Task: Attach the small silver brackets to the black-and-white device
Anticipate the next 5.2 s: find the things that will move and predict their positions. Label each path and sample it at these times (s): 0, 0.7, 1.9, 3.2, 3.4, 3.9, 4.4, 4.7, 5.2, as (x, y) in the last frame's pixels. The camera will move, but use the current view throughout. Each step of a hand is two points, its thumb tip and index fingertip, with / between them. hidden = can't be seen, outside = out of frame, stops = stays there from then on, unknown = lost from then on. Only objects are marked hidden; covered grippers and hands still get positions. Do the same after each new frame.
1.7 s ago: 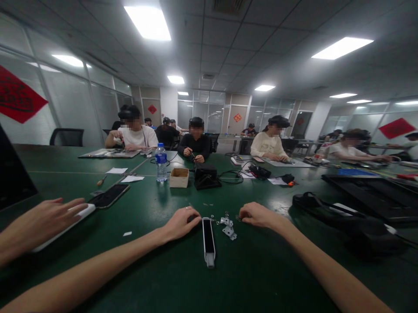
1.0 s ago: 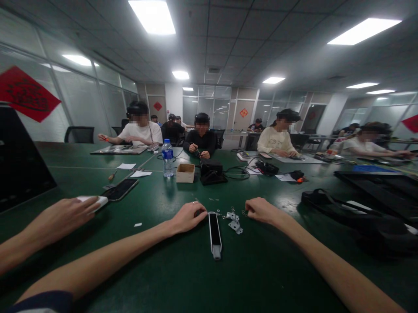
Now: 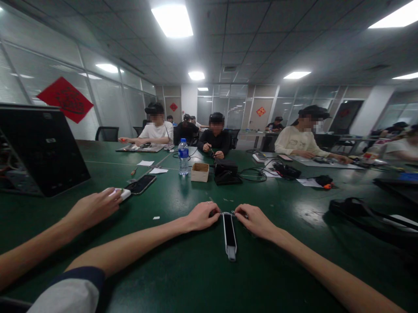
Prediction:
left hand: (219, 216)/(219, 217) (219, 216)/(219, 217) (219, 216)/(220, 215) (220, 217)/(220, 216) (220, 214)/(221, 210) (217, 207)/(219, 205) (217, 215)/(217, 213) (218, 216)/(219, 215) (220, 215)/(222, 215)
right hand: (236, 215)/(234, 216) (235, 218)/(233, 216) (256, 212)/(251, 210) (245, 207)/(244, 210) (235, 207)/(233, 208) (218, 207)/(221, 202) (236, 215)/(236, 214) (235, 217)/(235, 217) (238, 213)/(237, 213)

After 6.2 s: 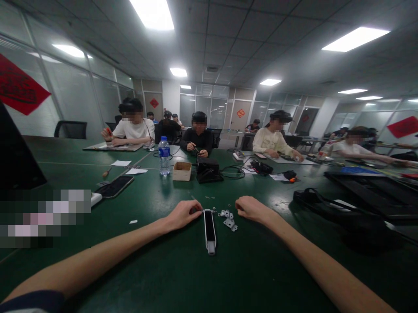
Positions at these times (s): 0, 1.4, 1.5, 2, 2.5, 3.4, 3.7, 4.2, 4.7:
right hand: (240, 209)/(238, 211) (218, 210)/(214, 211) (218, 211)/(214, 211) (216, 210)/(213, 212) (214, 214)/(212, 209) (224, 204)/(222, 203) (241, 204)/(238, 204) (238, 205)/(238, 207) (234, 203)/(234, 204)

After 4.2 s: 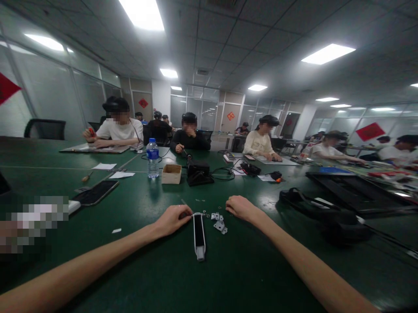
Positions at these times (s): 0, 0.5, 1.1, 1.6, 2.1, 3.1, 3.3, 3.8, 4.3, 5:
left hand: (191, 217)/(192, 216) (190, 217)/(192, 216) (193, 216)/(193, 215) (192, 217)/(193, 215) (66, 228)/(73, 229) (194, 218)/(193, 215) stops
right hand: (228, 208)/(228, 210) (225, 206)/(225, 207) (206, 211)/(206, 211) (208, 212)/(204, 213) (208, 215)/(204, 214) (205, 216)/(201, 215) (205, 217)/(202, 214) stops

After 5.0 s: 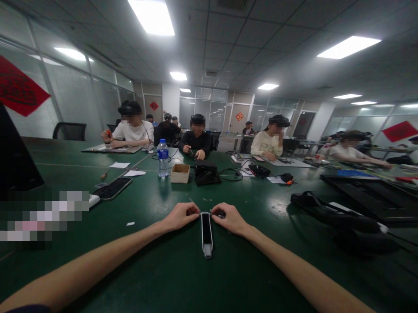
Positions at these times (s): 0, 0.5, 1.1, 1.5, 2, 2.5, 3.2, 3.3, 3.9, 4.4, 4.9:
bunch of small silver brackets: hidden hidden (226, 223) (226, 223) (227, 225) (238, 207) (244, 213) stops
left hand: (200, 216)/(200, 215) (199, 217)/(201, 215) (199, 217)/(200, 214) (197, 214)/(200, 214) (197, 215)/(200, 214) (198, 215)/(200, 214) (198, 215)/(200, 214) (198, 215)/(200, 214) (197, 210)/(200, 207) (196, 207)/(198, 206) (194, 211)/(195, 209)
right hand: (213, 217)/(212, 215) (213, 218)/(212, 215) (227, 209)/(223, 208) (232, 209)/(227, 208) (223, 219)/(224, 217) (234, 203)/(235, 206) (236, 206)/(236, 206) (230, 209)/(228, 208) (214, 210)/(214, 211) (198, 206)/(198, 208) (207, 207)/(205, 207)

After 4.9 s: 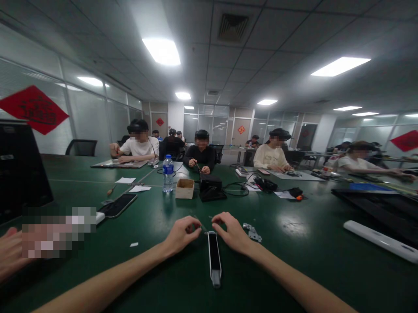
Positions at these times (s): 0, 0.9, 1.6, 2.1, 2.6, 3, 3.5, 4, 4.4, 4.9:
left hand: (201, 228)/(202, 226) (205, 233)/(207, 235) (205, 236)/(206, 233) (204, 237)/(205, 234) (205, 238)/(206, 233) (206, 238)/(206, 232) (203, 231)/(204, 223) (202, 228)/(201, 224) (203, 231)/(205, 229) (202, 234)/(205, 231)
right hand: (214, 224)/(212, 223) (226, 233)/(221, 229) (253, 226)/(248, 229) (250, 233)/(247, 238) (251, 233)/(250, 235) (252, 233)/(249, 232) (238, 229)/(238, 232) (203, 223)/(201, 227) (222, 230)/(220, 229) (222, 235)/(221, 235)

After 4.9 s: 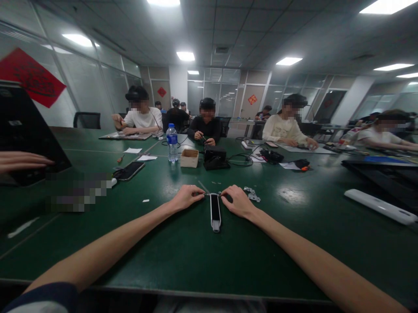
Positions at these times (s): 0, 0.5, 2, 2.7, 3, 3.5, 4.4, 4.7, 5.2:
right hand: (222, 197)/(221, 197) (221, 197)/(221, 198) (222, 198)/(222, 201) (221, 198)/(220, 200) (231, 190)/(230, 188) (252, 191)/(248, 190) stops

